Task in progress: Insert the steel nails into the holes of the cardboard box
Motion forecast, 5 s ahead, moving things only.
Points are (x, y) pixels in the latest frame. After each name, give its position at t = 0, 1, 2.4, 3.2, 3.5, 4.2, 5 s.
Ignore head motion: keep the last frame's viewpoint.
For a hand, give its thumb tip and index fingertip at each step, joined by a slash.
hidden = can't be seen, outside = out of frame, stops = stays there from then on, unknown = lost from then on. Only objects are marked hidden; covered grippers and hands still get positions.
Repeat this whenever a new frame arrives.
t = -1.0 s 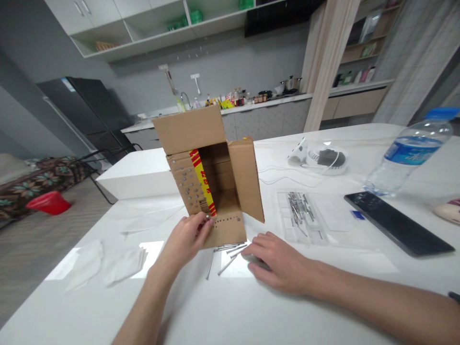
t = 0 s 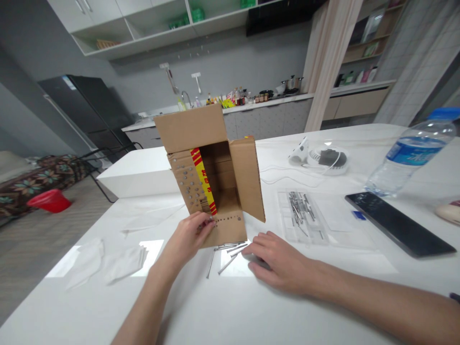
left hand: (213, 222)/(211, 229) (216, 225)/(212, 235) (217, 226)/(216, 235) (219, 228)/(215, 240) (218, 227)/(216, 237) (218, 226)/(220, 229) (216, 223)/(220, 223)

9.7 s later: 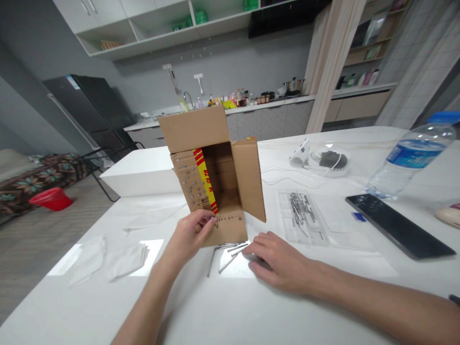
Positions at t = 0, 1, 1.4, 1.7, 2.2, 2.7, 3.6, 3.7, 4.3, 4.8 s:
steel nail: (211, 264) (211, 264) (211, 264) (211, 264) (211, 264) (211, 264) (198, 223) (200, 217) (205, 217) (205, 215)
left hand: (215, 219)/(215, 221) (208, 216)/(208, 219) (212, 219)/(210, 222) (212, 221)/(211, 225) (214, 227)/(213, 233) (212, 258)/(207, 260) (205, 225)/(205, 228) (204, 220)/(205, 224) (206, 220)/(206, 222) (204, 219)/(205, 220)

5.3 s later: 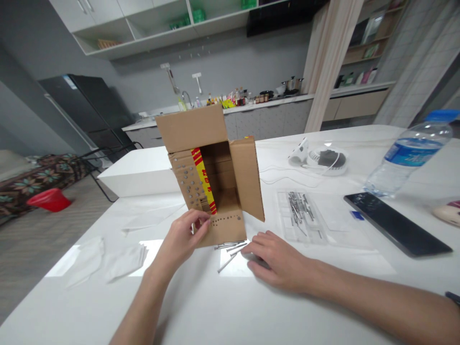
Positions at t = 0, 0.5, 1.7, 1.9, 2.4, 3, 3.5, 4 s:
steel nail: (227, 263) (227, 263) (223, 268) (213, 265) (198, 237) (203, 228) (208, 230) (212, 248)
left hand: (208, 221)/(209, 223) (213, 224)/(215, 226) (220, 266)/(220, 272) (214, 263)/(214, 269) (199, 242)/(198, 236) (204, 228)/(203, 222) (213, 228)/(212, 225) (216, 248)/(217, 243)
right hand: (251, 262)/(245, 260) (251, 262)/(245, 261) (252, 263)/(243, 260) (251, 263)/(242, 259) (250, 263)/(245, 263) (249, 263)/(245, 263) (252, 265)/(246, 263) (245, 271)/(243, 255)

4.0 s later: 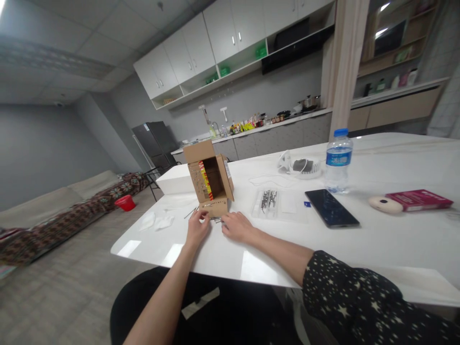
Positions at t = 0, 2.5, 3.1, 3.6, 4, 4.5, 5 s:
steel nail: (204, 215) (203, 202) (205, 201) (203, 202) hidden hidden hidden
steel nail: hidden (211, 221) (211, 221) (211, 221) (211, 221) (211, 221) (201, 216)
left hand: (207, 216)/(209, 215) (204, 204)/(207, 205) (206, 205)/(209, 204) (204, 206)/(207, 203) (208, 213)/(210, 211) (208, 220)/(209, 222) (204, 215)/(204, 216)

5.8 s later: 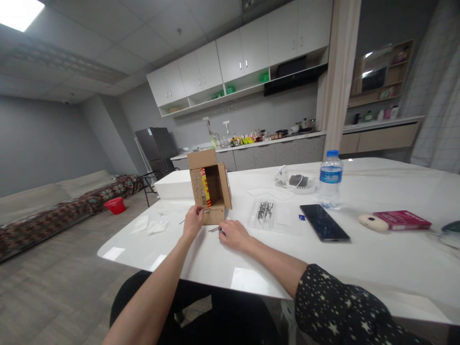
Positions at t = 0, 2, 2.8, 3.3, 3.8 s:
steel nail: (213, 229) (213, 229) (213, 226) (214, 226) (204, 216)
left hand: (202, 210)/(204, 210) (206, 216)/(210, 210) (213, 226)/(213, 229) (212, 227)/(211, 230) (206, 217)/(206, 220)

